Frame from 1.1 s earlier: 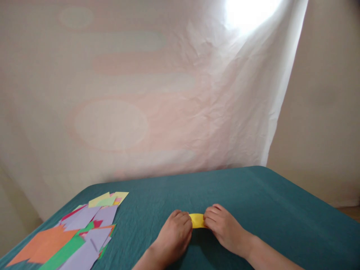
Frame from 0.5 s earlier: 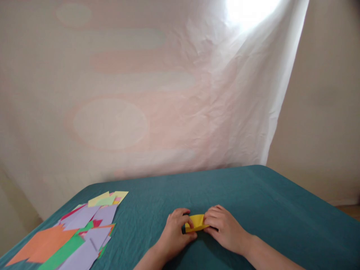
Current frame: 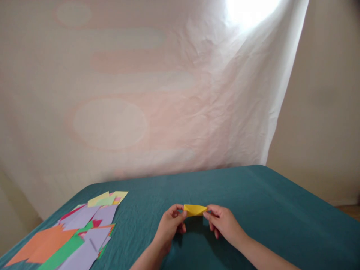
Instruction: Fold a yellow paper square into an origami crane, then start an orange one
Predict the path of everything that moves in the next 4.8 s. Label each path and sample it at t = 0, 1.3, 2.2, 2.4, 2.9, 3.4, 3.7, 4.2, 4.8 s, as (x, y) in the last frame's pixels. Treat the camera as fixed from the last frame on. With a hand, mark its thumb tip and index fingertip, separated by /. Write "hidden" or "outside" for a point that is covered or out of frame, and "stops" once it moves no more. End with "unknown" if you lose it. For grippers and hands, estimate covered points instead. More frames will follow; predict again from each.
left hand: (188, 211)/(186, 211) (194, 214)/(186, 219) (194, 214)/(187, 219) (193, 214)/(186, 218) (194, 215)/(186, 219) (193, 213)/(185, 203) (194, 213)/(189, 207) (194, 213)/(189, 211) (195, 216)/(191, 209)
right hand: (204, 212)/(203, 216) (205, 214)/(203, 219) (205, 213)/(211, 219) (204, 213)/(210, 218) (204, 213)/(212, 217) (205, 213)/(212, 215) (206, 213)/(211, 212) (204, 214)/(204, 208) (205, 211)/(201, 210)

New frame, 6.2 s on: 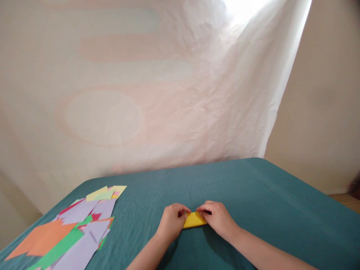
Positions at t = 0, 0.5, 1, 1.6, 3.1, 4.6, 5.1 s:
left hand: (183, 217)/(191, 214) (183, 217)/(192, 215) (182, 221)/(196, 218) (187, 222)/(196, 224) (171, 231)/(185, 234) (189, 221)/(195, 213) (181, 220)/(187, 223)
right hand: (204, 213)/(196, 213) (204, 213)/(196, 214) (202, 215)/(196, 218) (197, 224)/(191, 226) (207, 224)/(207, 233) (206, 211)/(202, 217) (205, 217)/(205, 221)

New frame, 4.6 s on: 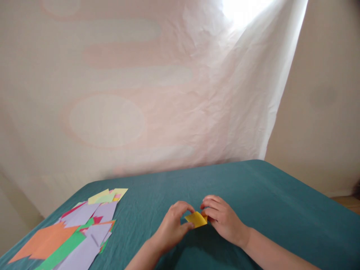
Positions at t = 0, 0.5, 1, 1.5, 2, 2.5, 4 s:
folded yellow origami paper: (196, 219) (195, 218) (194, 219) (193, 209) (195, 203) (195, 205) (194, 206)
left hand: (190, 223)/(196, 215) (182, 222)/(188, 225) (184, 226)/(190, 224) (192, 214)/(191, 210) (193, 211)/(188, 214) (192, 208)/(188, 213) (191, 207)/(187, 196)
right hand: (206, 213)/(203, 219) (206, 219)/(206, 223) (203, 220)/(202, 224) (204, 210)/(204, 210) (205, 205)/(208, 208) (203, 206)/(207, 211) (203, 206)/(210, 209)

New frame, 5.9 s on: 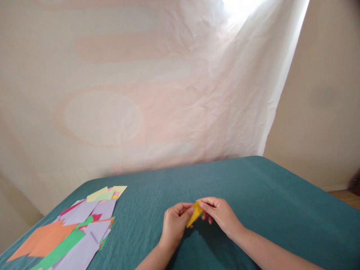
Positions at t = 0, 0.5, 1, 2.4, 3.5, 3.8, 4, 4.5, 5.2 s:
folded yellow origami paper: (195, 213) (197, 214) (196, 213) (196, 216) (194, 221) stops
left hand: (195, 208)/(195, 208) (196, 212)/(200, 211) (195, 209)/(196, 208) (191, 211)/(194, 222) (184, 217)/(187, 221) (185, 221)/(194, 224) (186, 225)/(193, 232) (191, 224)/(193, 227) (187, 230)/(189, 219)
right hand: (200, 203)/(196, 205) (199, 202)/(198, 208) (200, 203)/(197, 207) (202, 206)/(199, 207) (202, 213)/(195, 217) (202, 215)/(197, 221) (200, 219)/(197, 224) (197, 231)/(198, 235) (203, 225)/(204, 233)

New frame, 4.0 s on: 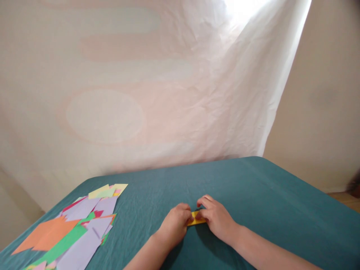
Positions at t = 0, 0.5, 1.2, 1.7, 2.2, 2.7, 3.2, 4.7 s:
folded yellow origami paper: (196, 218) (194, 217) (194, 219) (195, 219) (194, 218) (194, 209) (194, 200) (196, 202)
left hand: (186, 221)/(193, 228) (191, 221)/(193, 223) (187, 226)/(190, 216) (181, 227)/(187, 215) (186, 230)/(186, 213) (187, 215)/(189, 211) (188, 206)/(187, 210) (189, 207)/(189, 209)
right hand: (200, 216)/(197, 221) (197, 227)/(197, 232) (203, 222)/(204, 229) (206, 221)/(207, 229) (205, 213)/(199, 205) (204, 213)/(204, 213) (203, 203)/(205, 207) (203, 205)/(201, 197)

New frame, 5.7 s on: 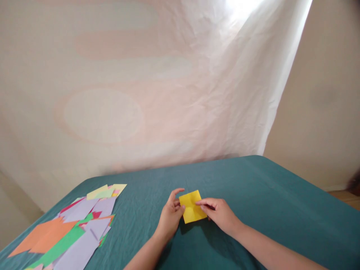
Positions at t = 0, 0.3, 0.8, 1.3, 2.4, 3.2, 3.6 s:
folded yellow origami paper: (192, 206) (193, 206) (194, 199) (194, 198) (193, 199) (195, 204) (195, 204)
left hand: (186, 207)/(187, 194) (185, 212)/(190, 202) (189, 206)/(189, 206) (189, 207)/(188, 205) (188, 205)/(189, 208) (196, 210)/(196, 213) (196, 212)/(198, 213)
right hand: (202, 206)/(196, 206) (204, 208)/(196, 203) (201, 205)/(198, 203) (203, 201)/(204, 195) (202, 203)/(202, 205) (199, 208)/(200, 209) (198, 210)/(197, 210)

